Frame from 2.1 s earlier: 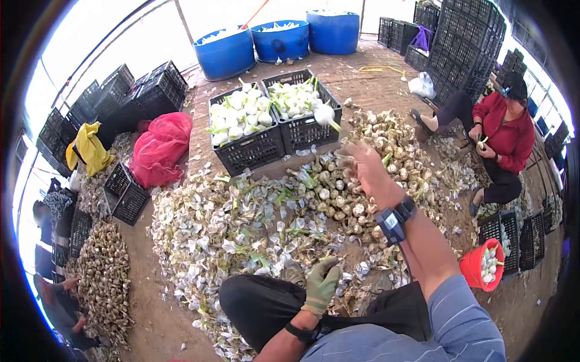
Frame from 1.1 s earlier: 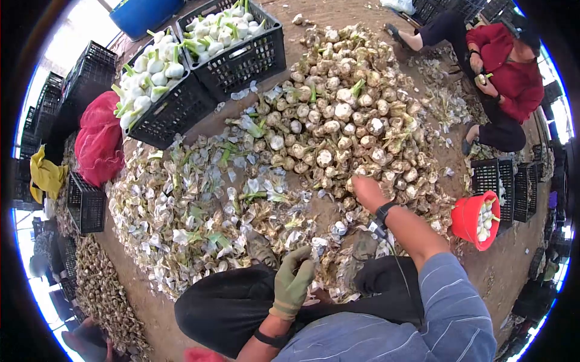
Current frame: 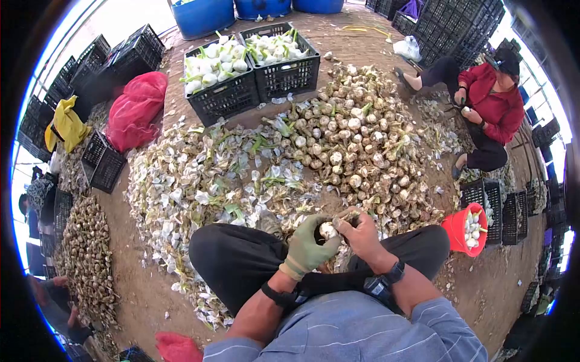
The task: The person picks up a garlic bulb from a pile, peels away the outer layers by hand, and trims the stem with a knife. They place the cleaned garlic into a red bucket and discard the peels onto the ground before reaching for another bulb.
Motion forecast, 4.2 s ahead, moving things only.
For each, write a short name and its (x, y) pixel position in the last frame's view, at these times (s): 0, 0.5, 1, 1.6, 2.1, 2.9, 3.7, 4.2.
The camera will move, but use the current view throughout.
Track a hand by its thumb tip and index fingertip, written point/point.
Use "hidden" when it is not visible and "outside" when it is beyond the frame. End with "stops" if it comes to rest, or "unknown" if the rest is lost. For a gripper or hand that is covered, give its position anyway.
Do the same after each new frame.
garlic bulb with stem: (328, 230) (321, 230) (324, 226) (318, 222) (312, 221) (309, 226) stops
left hand: (336, 235)/(328, 217) (328, 237)/(325, 221) (331, 233)/(322, 214) (320, 226)/(320, 215) (310, 218)/(313, 210) (300, 214)/(315, 219) (307, 220)/(314, 219) (312, 231)/(316, 211)
right hand: (336, 223)/(336, 219) (371, 191)/(364, 187) (333, 224)/(331, 222) (332, 221)/(329, 217) (324, 224)/(325, 220) (341, 199)/(345, 186) (323, 224)/(322, 219) (335, 209)/(332, 209)

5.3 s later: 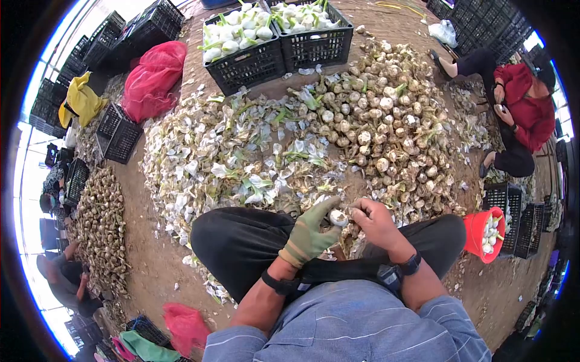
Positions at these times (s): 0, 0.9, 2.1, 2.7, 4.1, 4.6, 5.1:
garlic bulb with stem: (338, 218) (340, 216) (322, 214) (343, 195) hidden hidden hidden
small knife: hidden hidden (337, 218) (361, 205) hidden hidden hidden
left hand: (338, 227)/(336, 200) (345, 228)/(345, 199) (315, 193)/(317, 188) (323, 193)/(325, 198) (347, 190)/(347, 187) (353, 179)/(348, 177) (364, 185)/(364, 175)
right hand: (349, 218)/(347, 212) (356, 204)/(348, 206) (340, 222)/(336, 219) (361, 208)/(354, 209) (363, 195)/(366, 194) (388, 168)/(385, 160) (364, 194)/(368, 171)

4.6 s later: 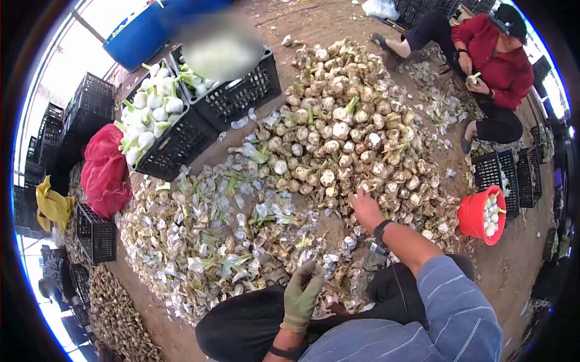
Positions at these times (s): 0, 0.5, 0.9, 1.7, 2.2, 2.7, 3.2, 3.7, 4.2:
garlic bulb with stem: hidden (337, 272) (356, 306) (365, 311) (358, 301) (361, 311) (356, 308) (353, 307) (351, 295)
left hand: (319, 276)/(315, 265) (332, 279)/(330, 264) (368, 314)/(363, 296) (374, 325)/(368, 304) (359, 314)/(353, 301) (381, 326)/(371, 307) (375, 318)/(363, 299) (367, 312)/(360, 297) (353, 309)/(351, 292)
right hand: (362, 207)/(356, 199) (335, 285)/(335, 255) (358, 303)/(363, 281) (374, 305)/(378, 283) (378, 298)/(382, 281) (363, 297)/(362, 280) (357, 298)/(360, 285) (358, 300)/(358, 275) (356, 303)/(358, 270)

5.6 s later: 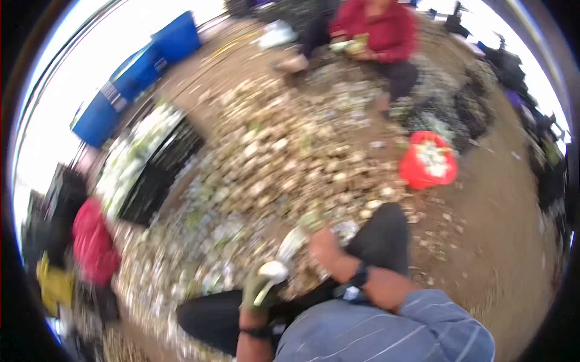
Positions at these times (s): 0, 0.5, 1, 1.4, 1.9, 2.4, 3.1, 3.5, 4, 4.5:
garlic bulb with stem: (274, 271) (254, 273) (263, 276) (271, 273) (269, 272) (258, 268) (250, 268) (254, 267) (253, 265) (257, 261)
small knife: hidden (262, 264) (274, 262) (276, 256) (278, 248) (281, 241) (268, 263) (263, 263) (263, 258) hidden
left hand: (268, 279)/(270, 263) (243, 274)/(257, 263) (266, 279)/(268, 265) (278, 280)/(269, 257) (272, 279)/(252, 253) (265, 274)/(242, 252) (258, 275)/(246, 255) (266, 274)/(247, 256) (247, 263)/(254, 257) (241, 265)/(248, 266)
right hand: (304, 230)/(310, 222) (262, 271)/(254, 261) (269, 266)/(269, 260) (290, 221)/(288, 222) (270, 261)/(272, 260) (278, 251)/(273, 236) (263, 274)/(251, 254) (261, 269)/(259, 263) (253, 266)/(252, 254) (258, 252)/(255, 256)

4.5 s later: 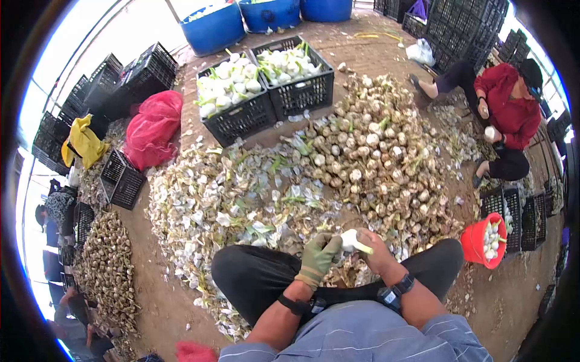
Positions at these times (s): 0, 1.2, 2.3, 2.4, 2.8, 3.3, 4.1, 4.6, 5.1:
garlic bulb with stem: hidden hidden (396, 172) (393, 171) (366, 204) (354, 241) (358, 250) (339, 258) (338, 259)
left hand: (338, 236)/(339, 240) (322, 235)/(327, 234) (358, 233)/(357, 230) (358, 235)/(356, 231) (365, 223)/(354, 213) (362, 252)/(348, 235) (353, 252)/(357, 241) (332, 253)/(339, 243) (332, 257)/(340, 245)
right hand: (359, 232)/(348, 234) (316, 91)/(315, 99) (394, 175)/(401, 166) (393, 174)/(398, 165) (368, 199)/(367, 197) (363, 240)/(360, 232) (368, 248)/(367, 241) (356, 259)/(357, 250) (349, 254)/(351, 247)

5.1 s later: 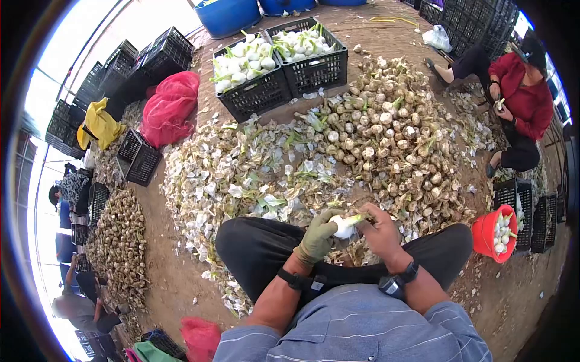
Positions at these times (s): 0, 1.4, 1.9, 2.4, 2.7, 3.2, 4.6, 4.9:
garlic bulb with stem: (343, 226) (327, 223) (337, 223) (343, 219) (342, 225) (337, 228) stops
small knife: hidden hidden hidden hidden (364, 215) (352, 226) (353, 214) (354, 216)
left hand: (337, 223)/(346, 213) (326, 214)/(330, 224) (333, 224)/(339, 215) (341, 218)/(344, 223) (350, 232)/(350, 218) (344, 235)/(343, 218) stops
right hand: (354, 222)/(357, 215) (337, 223)/(338, 219) (360, 201)/(359, 198) (353, 230)/(351, 222) (360, 219)/(358, 216) (349, 229)/(348, 220) (353, 215)/(355, 209) (346, 223)/(347, 212)

